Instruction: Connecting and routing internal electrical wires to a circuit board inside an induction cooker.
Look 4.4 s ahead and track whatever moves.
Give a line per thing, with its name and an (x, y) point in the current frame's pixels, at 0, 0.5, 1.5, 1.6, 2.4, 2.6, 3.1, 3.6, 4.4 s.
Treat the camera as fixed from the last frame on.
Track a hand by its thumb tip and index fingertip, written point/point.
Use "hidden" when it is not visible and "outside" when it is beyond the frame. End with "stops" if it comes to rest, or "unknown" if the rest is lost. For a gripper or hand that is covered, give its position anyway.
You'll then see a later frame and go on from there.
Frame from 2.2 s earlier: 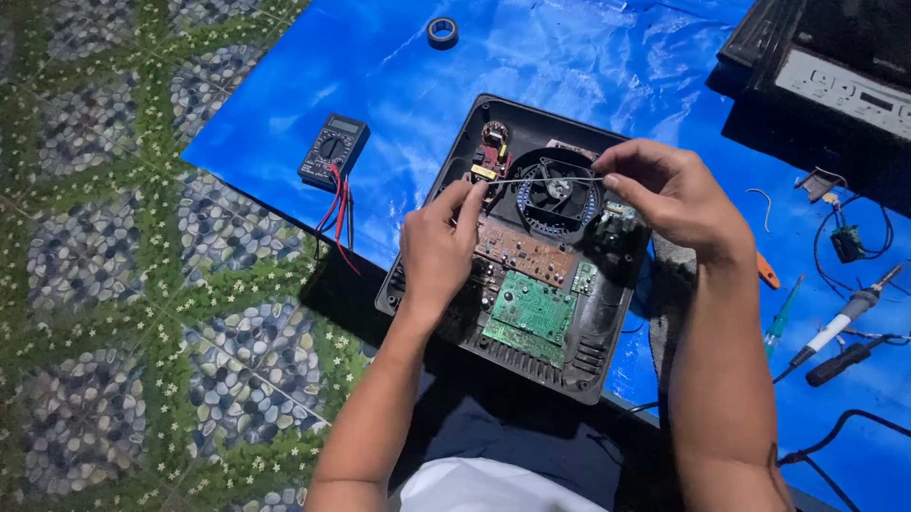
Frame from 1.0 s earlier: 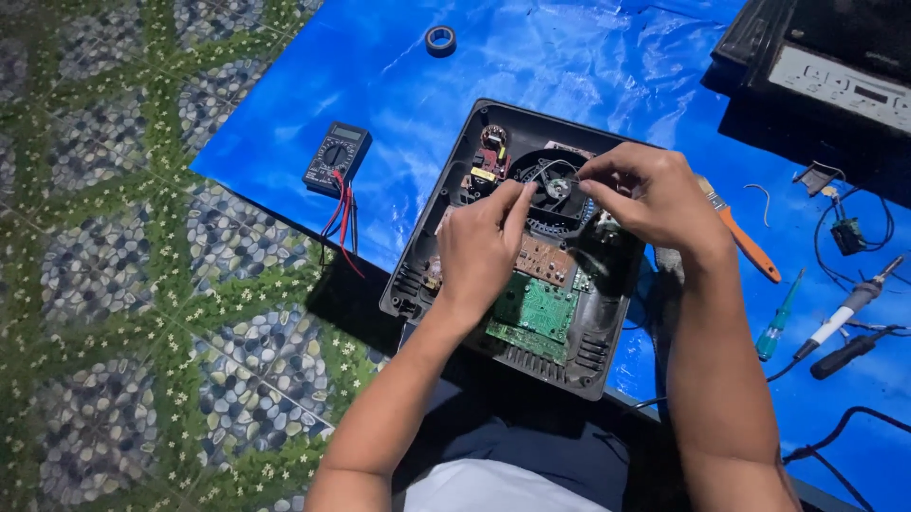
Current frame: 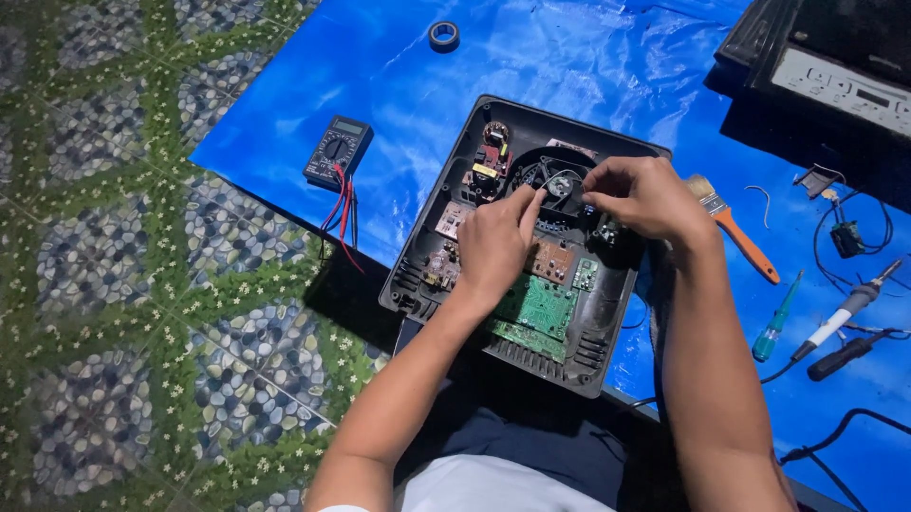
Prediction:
thin white electrical wire: (565, 171) (561, 174) (556, 176) (554, 176) (549, 178) (546, 179) (494, 138) (543, 173) (536, 156)
left hand: (542, 195)/(530, 215) (536, 196)/(525, 214) (532, 198)/(522, 213) (532, 198)/(523, 211) (524, 200)/(516, 215) (520, 194)/(515, 212) (463, 168)/(471, 199) (501, 197)/(506, 229) (488, 178)/(500, 210)
right hand: (590, 203)/(586, 192) (589, 203)/(587, 194) (590, 203)/(585, 191) (591, 203)/(585, 191) (587, 201)/(583, 190) (586, 199)/(582, 188) (590, 184)/(579, 177) (579, 188)/(560, 182) (588, 186)/(571, 189)

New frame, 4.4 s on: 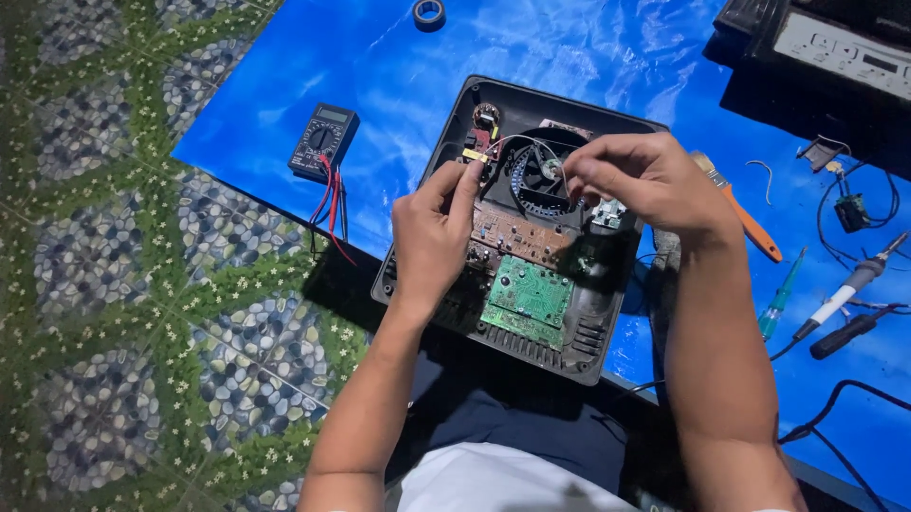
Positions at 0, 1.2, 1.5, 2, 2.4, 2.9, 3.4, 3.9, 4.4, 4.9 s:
thin white electrical wire: (524, 137) (547, 131) (548, 138) (556, 176) (578, 194) stops
left hand: (472, 164)/(487, 197) (494, 167)/(499, 176) (495, 169)/(501, 178) (538, 197)/(541, 216) (570, 234)/(569, 246) (562, 236)/(557, 248) (558, 236)/(556, 246) (557, 236)/(555, 245) (551, 235)/(550, 243) (550, 234)/(550, 245)
right hand: (582, 166)/(564, 169) (607, 136)/(611, 126) (604, 148)/(602, 132) (576, 184)/(570, 179) (575, 185)/(574, 184) (589, 188)/(581, 186) (593, 189)/(583, 186) (596, 194)/(585, 186) (596, 191)/(587, 180) (594, 188)/(585, 177)

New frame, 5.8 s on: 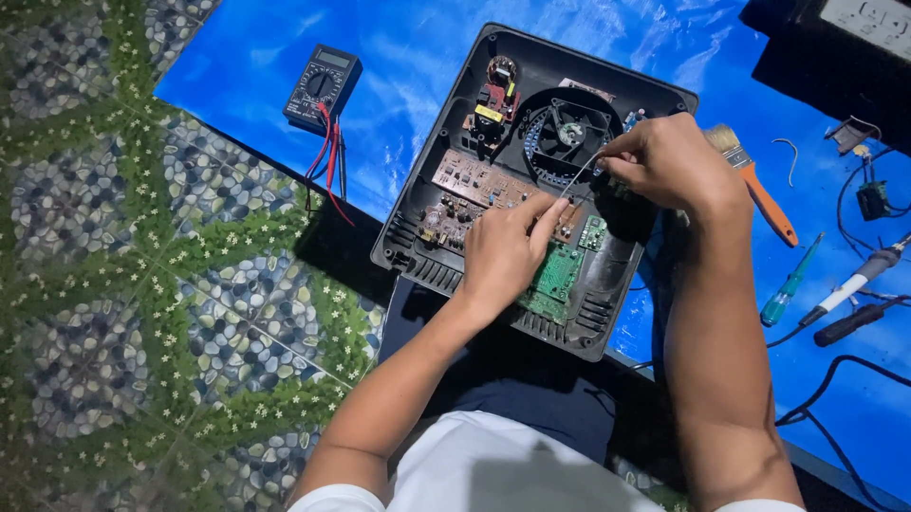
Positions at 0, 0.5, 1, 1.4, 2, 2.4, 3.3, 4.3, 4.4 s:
thin white electrical wire: (582, 169) (583, 169) (583, 170) (588, 170) (582, 165) (581, 164) (576, 157) (566, 155) (568, 155)
left hand: (560, 208)/(559, 216) (561, 207)/(559, 217) (560, 209)/(559, 217) (562, 208)/(561, 216) (563, 208)/(561, 220) (563, 207)/(561, 217) (555, 202)/(554, 213) (549, 194)/(550, 205) (548, 192)/(550, 206)

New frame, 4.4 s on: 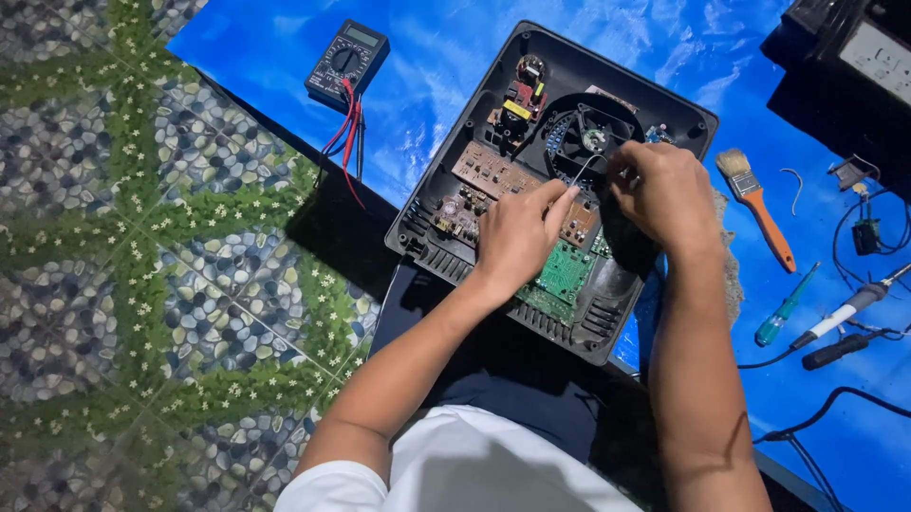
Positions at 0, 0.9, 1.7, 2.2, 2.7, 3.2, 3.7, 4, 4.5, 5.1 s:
right hand: (619, 188)/(614, 171) (609, 182)/(608, 164) (598, 172)/(609, 168) (604, 174)/(615, 163) (608, 170)/(614, 168) (620, 170)/(608, 169) (611, 167)/(607, 160) (618, 169)/(615, 163) (615, 176)/(609, 172) (621, 170)/(621, 163)

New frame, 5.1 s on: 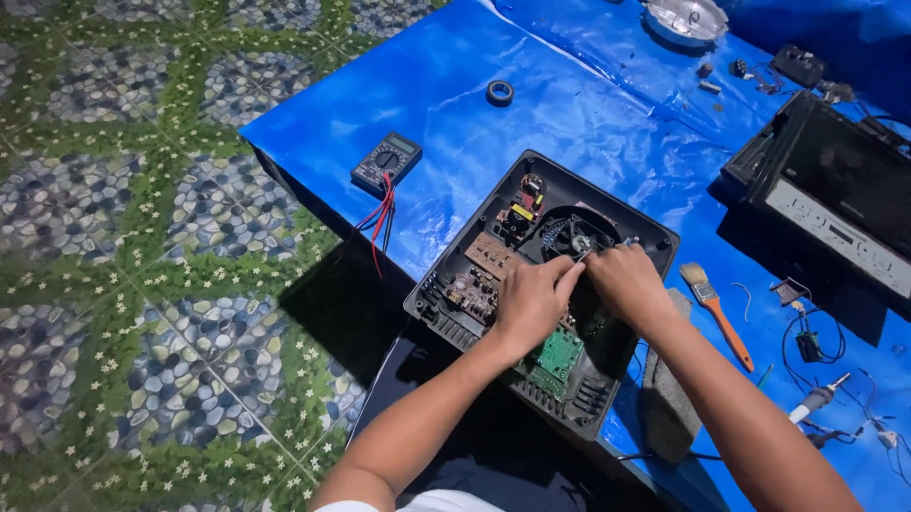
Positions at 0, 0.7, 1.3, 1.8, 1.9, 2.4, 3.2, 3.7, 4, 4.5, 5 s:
left hand: (582, 267)/(572, 284) (582, 264)/(572, 279) (581, 265)/(573, 280) (582, 265)/(573, 277) (581, 265)/(571, 279) (582, 268)/(572, 282) (577, 278)/(569, 287) (578, 280)/(572, 295) (583, 286)/(576, 298) (579, 286)/(573, 297) (577, 291)/(570, 304)
right hand: (601, 271)/(600, 266) (591, 287)/(593, 263) (597, 282)/(593, 269) (595, 265)/(599, 271) (596, 264)/(597, 268) (591, 273)/(591, 269) (592, 275)/(593, 265) (596, 273)/(600, 270) (592, 269)/(599, 270) (586, 278)/(592, 273) (593, 283)/(597, 266)

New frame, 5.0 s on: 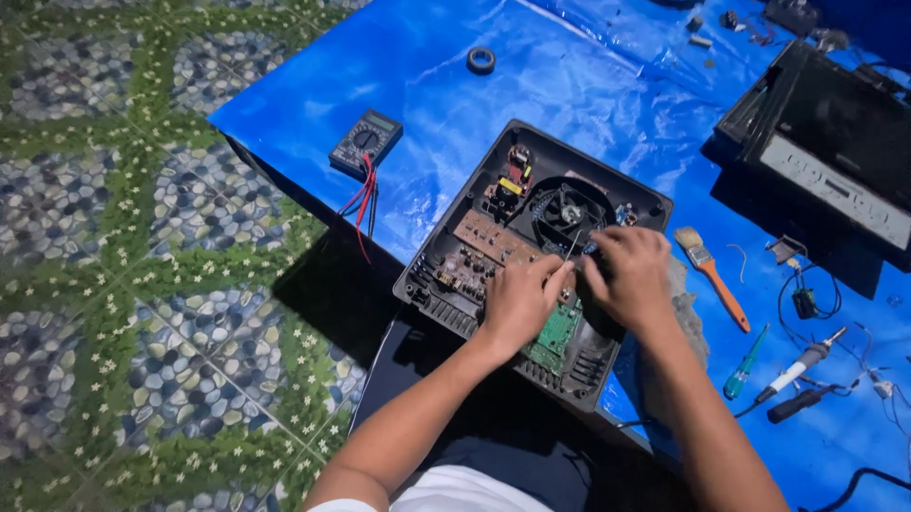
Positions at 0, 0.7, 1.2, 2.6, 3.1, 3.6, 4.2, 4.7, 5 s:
thin white electrical wire: (575, 242) (598, 275) (603, 276) (605, 279) (615, 286) stops
left hand: (569, 267)/(563, 279) (582, 307)/(573, 317) (581, 305)/(571, 318) (562, 308)/(569, 300) (550, 299)/(549, 289) (565, 310)/(569, 306) (563, 306)/(570, 302) (508, 273)/(512, 271) (496, 282)/(491, 283)
right hand: (587, 256)/(590, 239) (600, 297)/(597, 296) (607, 286)/(605, 288) (562, 306)/(561, 299) (573, 301)/(572, 296) (574, 301)/(577, 302) (578, 302)/(580, 303) stops

